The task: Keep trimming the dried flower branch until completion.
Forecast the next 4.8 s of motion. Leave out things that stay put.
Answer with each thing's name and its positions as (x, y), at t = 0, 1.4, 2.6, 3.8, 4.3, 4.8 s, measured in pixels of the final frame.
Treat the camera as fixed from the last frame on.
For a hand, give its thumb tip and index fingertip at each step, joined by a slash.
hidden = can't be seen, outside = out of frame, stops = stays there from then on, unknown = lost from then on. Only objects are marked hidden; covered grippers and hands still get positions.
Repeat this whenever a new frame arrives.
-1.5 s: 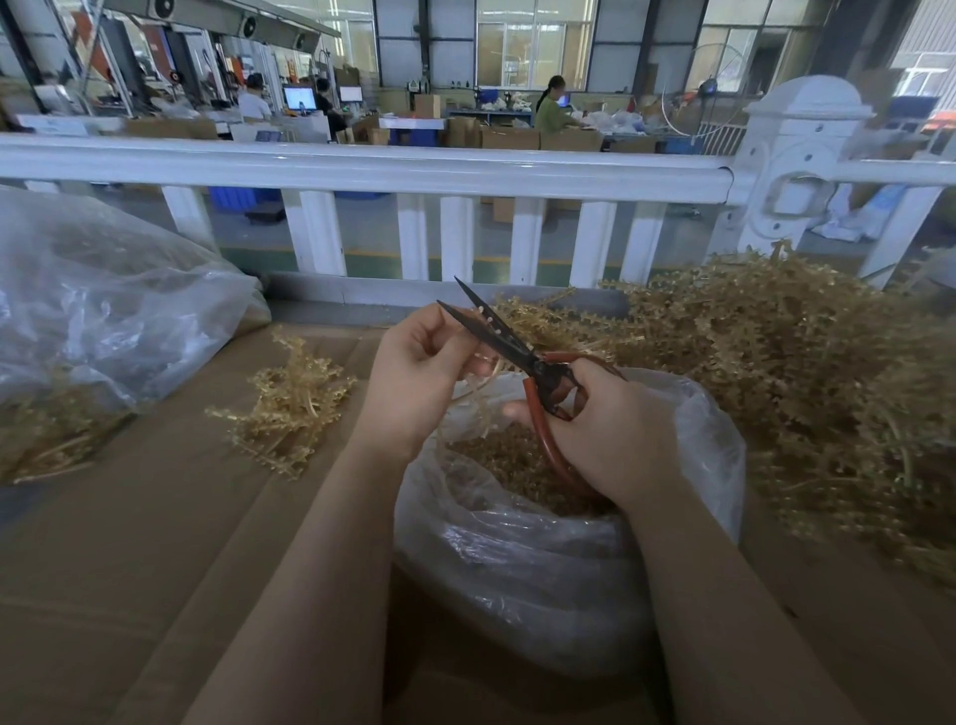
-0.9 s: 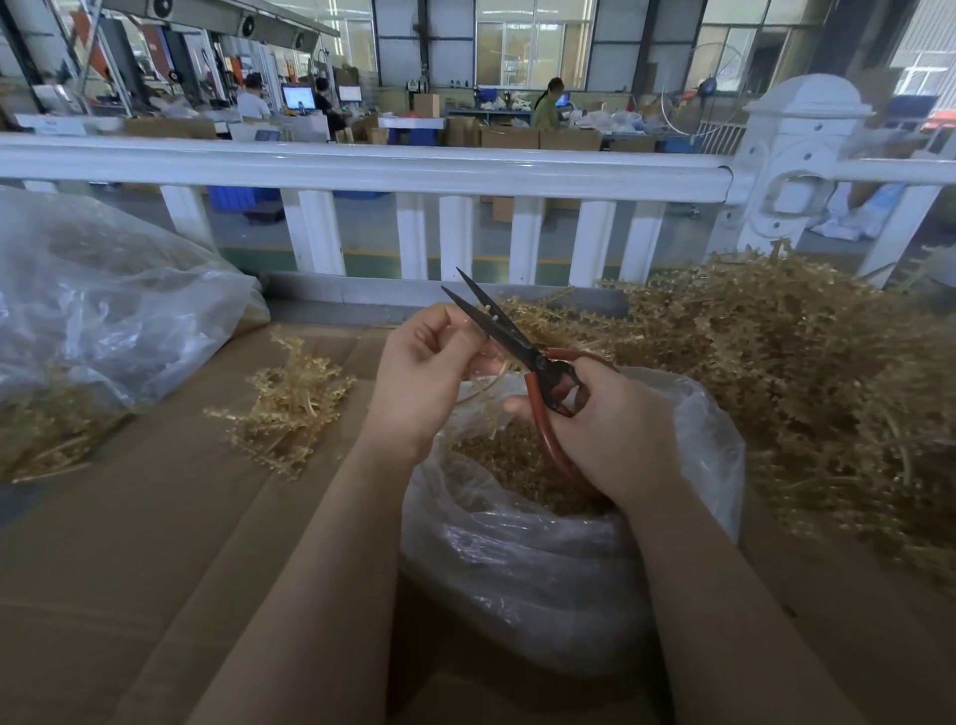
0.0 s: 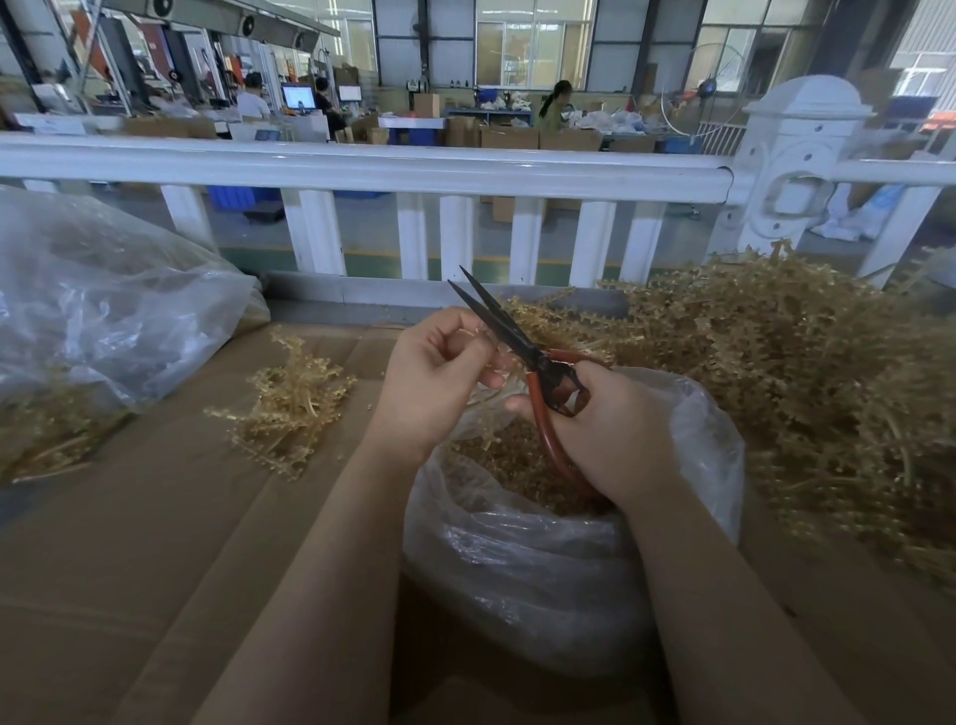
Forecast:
red-handled scissors: (539, 363) (616, 322) (538, 367) stops
dried flower branch: (497, 356) (526, 344) (441, 292) (440, 295) (440, 303) (439, 303)
left hand: (483, 341)/(501, 342) (530, 382)/(529, 379) (471, 326)/(475, 310) (469, 338)/(484, 327) stops
right hand: (512, 400)/(552, 409) (566, 352)/(573, 362) (503, 397)/(545, 386) (502, 398)/(551, 388) stops

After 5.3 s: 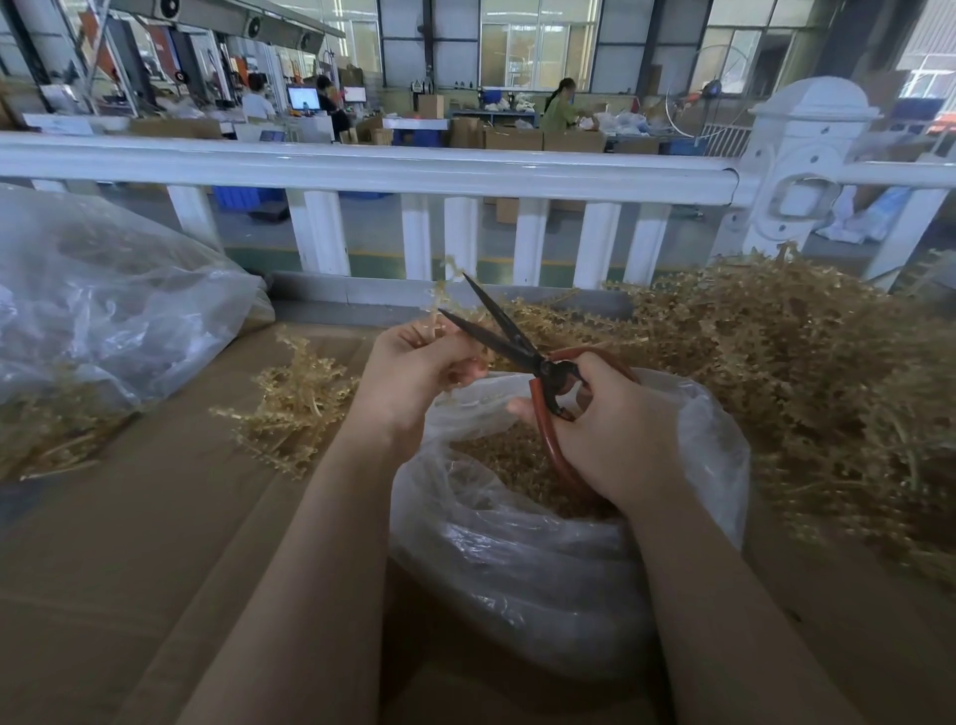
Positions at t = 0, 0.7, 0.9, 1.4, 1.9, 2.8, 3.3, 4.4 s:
red-handled scissors: (542, 366) (540, 367) (542, 365) (545, 361) (543, 362) (541, 374) (569, 352) (552, 361)
dried flower branch: (451, 309) (457, 316) (464, 319) (485, 314) (488, 325) (475, 318) (527, 351) (509, 338)
left hand: (474, 351)/(485, 352) (481, 347)/(491, 350) (482, 343)/(489, 336) (477, 335)/(485, 338) (488, 341)/(503, 347) (467, 330)/(481, 332) (534, 355)/(533, 353) (494, 326)/(509, 330)
right hand: (511, 397)/(554, 389) (511, 394)/(567, 410) (514, 393)/(578, 416) (517, 392)/(560, 391) (514, 393)/(567, 398) (517, 394)/(557, 419) (535, 369)/(544, 401) (517, 390)/(556, 381)

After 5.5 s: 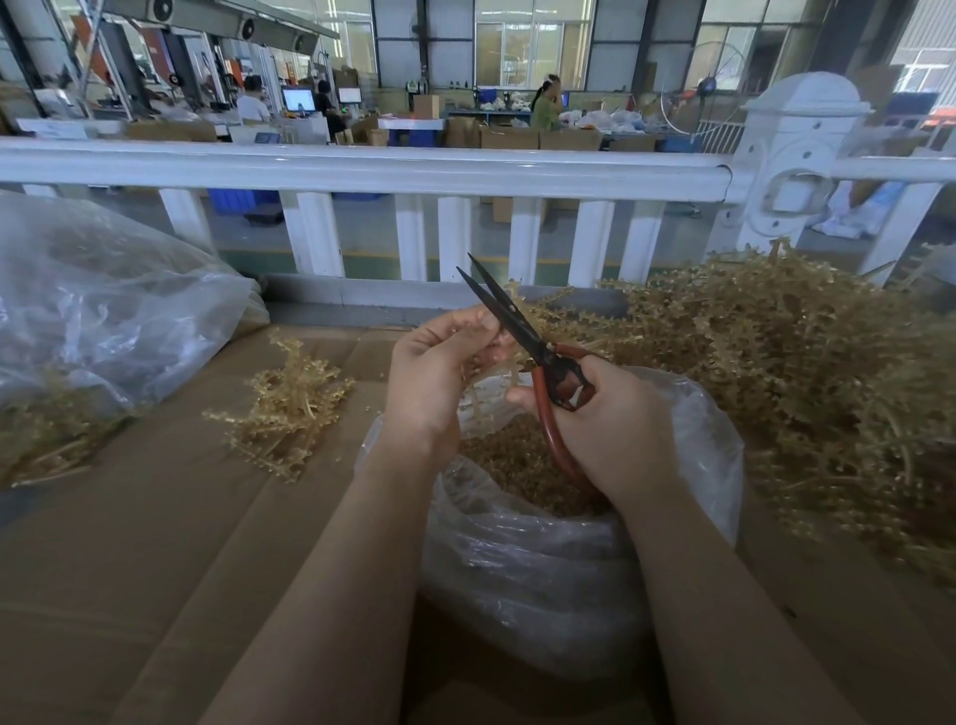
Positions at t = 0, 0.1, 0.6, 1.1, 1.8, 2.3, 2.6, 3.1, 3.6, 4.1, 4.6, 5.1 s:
red-handled scissors: (545, 357) (546, 357) (591, 334) (609, 329) (538, 363) (539, 363) (538, 364) (539, 363) (551, 351) (567, 344) (550, 356) (541, 362)
dried flower branch: (503, 338) (507, 339) (529, 345) (533, 343) (464, 316) (465, 315) (463, 307) (465, 308) (490, 326) (518, 340) (479, 299) (474, 302)
left hand: (496, 324)/(511, 326) (488, 323)/(500, 322) (512, 321)/(522, 331) (544, 389)/(547, 389) (480, 335)/(494, 330) (482, 331)/(493, 326) (481, 332)/(491, 324) (481, 340)/(493, 330) (509, 353)/(515, 347) (529, 364)/(531, 366) (480, 333)/(495, 336) (475, 334)/(498, 337)
right hand: (510, 389)/(548, 396) (510, 387)/(541, 394) (547, 361)/(551, 374) (563, 346)/(568, 373) (504, 394)/(543, 380) (505, 393)/(555, 398) (504, 395)/(554, 404) (506, 394)/(555, 400) (520, 374)/(545, 392) (535, 376)/(541, 381) (512, 385)/(555, 376) (510, 390)/(564, 398)

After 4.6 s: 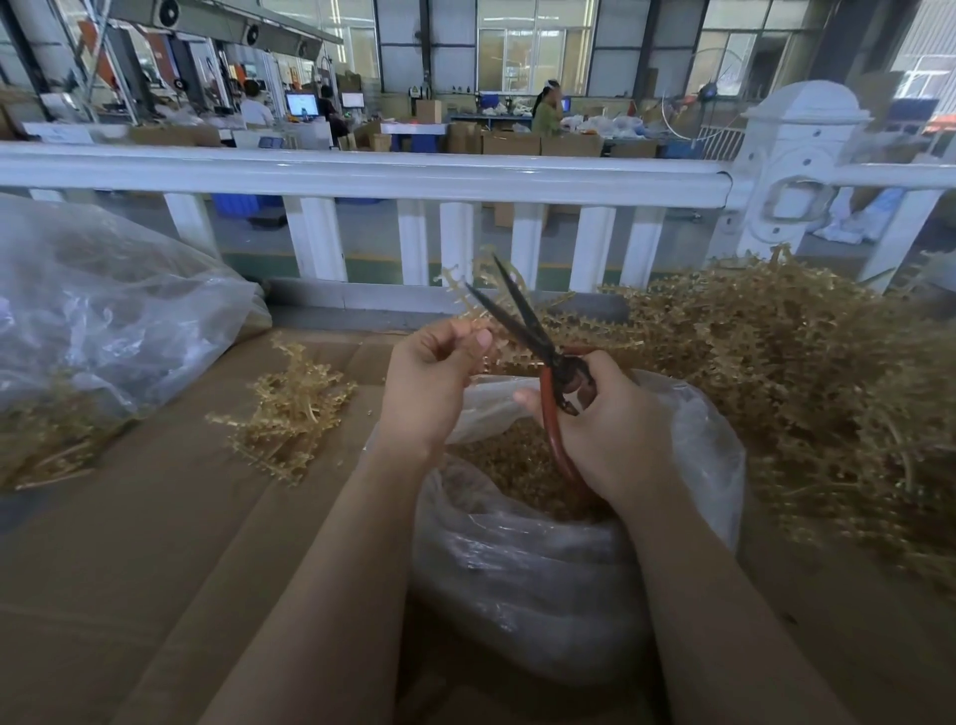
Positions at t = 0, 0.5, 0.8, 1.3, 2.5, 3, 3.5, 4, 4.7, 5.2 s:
dried flower branch: (481, 303) (476, 306) (476, 306) (481, 308) (514, 343) (509, 332) (502, 319) stops
left hand: (481, 337)/(497, 340) (477, 338)/(500, 341) (479, 332)/(497, 332) (478, 342)/(498, 340) (517, 367)/(524, 373) (503, 341)/(511, 352) (476, 345)/(495, 353) (487, 332)/(503, 337) (495, 336)/(506, 333) (483, 337)/(494, 343)
right hand: (514, 389)/(556, 380) (511, 393)/(565, 402) (510, 395)/(565, 410) (507, 395)/(557, 389) (527, 378)/(539, 390) (520, 376)/(544, 376) (507, 396)/(556, 388) (509, 397)/(566, 409) (506, 397)/(554, 401) (503, 404)/(538, 404)

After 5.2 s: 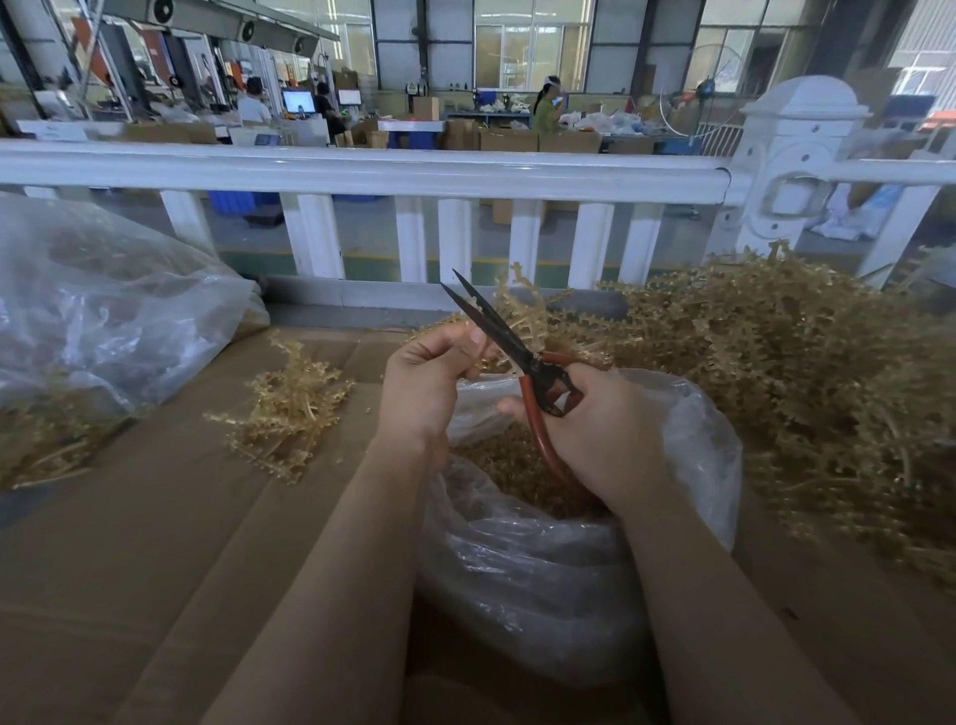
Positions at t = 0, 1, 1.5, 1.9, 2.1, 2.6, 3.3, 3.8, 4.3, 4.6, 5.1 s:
red-handled scissors: (533, 368) (554, 354) (539, 365) (539, 365) (540, 365) (540, 364) (542, 363) (541, 364) (550, 351) (563, 346) (572, 345)
dried flower branch: (508, 317) (507, 342) (511, 329) (514, 330) (516, 331) (523, 331) (524, 333) (525, 336) (516, 333) (520, 341) (528, 352)
left hand: (481, 334)/(492, 340) (494, 343)/(503, 351) (478, 340)/(496, 343) (483, 339)/(502, 337) (485, 338)/(504, 335) (487, 343)/(503, 354) (483, 342)/(497, 355) (484, 344)/(502, 351) (484, 335)/(498, 325) (495, 344)/(505, 345) (508, 394)/(514, 388)
right hand: (502, 402)/(536, 401) (532, 372)/(544, 390) (509, 393)/(555, 389) (510, 390)/(559, 394) (507, 392)/(558, 397) (509, 392)/(553, 393) (508, 389)/(558, 400) (510, 393)/(559, 404) (516, 374)/(534, 391) (530, 380)/(543, 385) (543, 367)/(551, 373)

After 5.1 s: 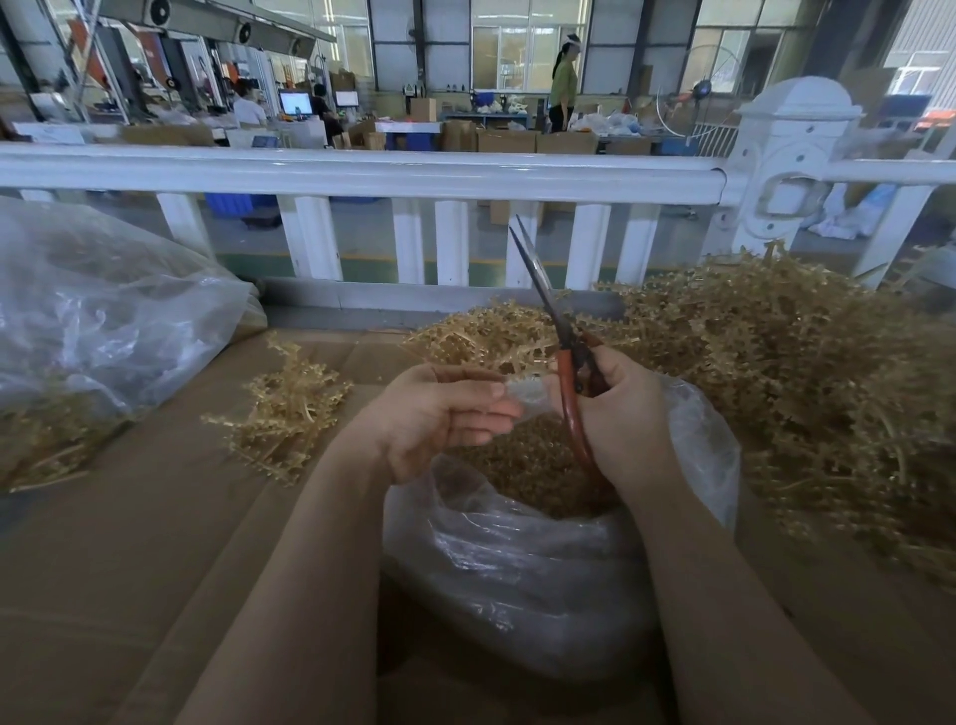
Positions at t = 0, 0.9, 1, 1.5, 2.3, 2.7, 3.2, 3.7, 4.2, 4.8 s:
red-handled scissors: (569, 345) (549, 356) (543, 363) (532, 369) (531, 367) (532, 366) (532, 364) (533, 363) (533, 364) (568, 339)
dried flower branch: (526, 353) (431, 290) (431, 288) (428, 290) (435, 293) (438, 294) (440, 291) (450, 292) (449, 293) (502, 330)
left hand: (505, 394)/(512, 389) (468, 324)/(479, 313) (464, 321)/(475, 310) (464, 326)/(475, 309) (472, 333)/(480, 324) (478, 334)/(485, 327) (479, 330)/(485, 324) (485, 339)/(488, 328) (484, 335)/(492, 324) (524, 362)/(526, 358)
right hand: (540, 368)/(548, 373) (509, 384)/(543, 377) (507, 392)/(538, 380) (497, 398)/(539, 389) (498, 399)/(549, 401) (502, 396)/(548, 398) (500, 399)/(555, 409) (501, 395)/(551, 398) (501, 398)/(549, 403) (531, 363)/(539, 384)

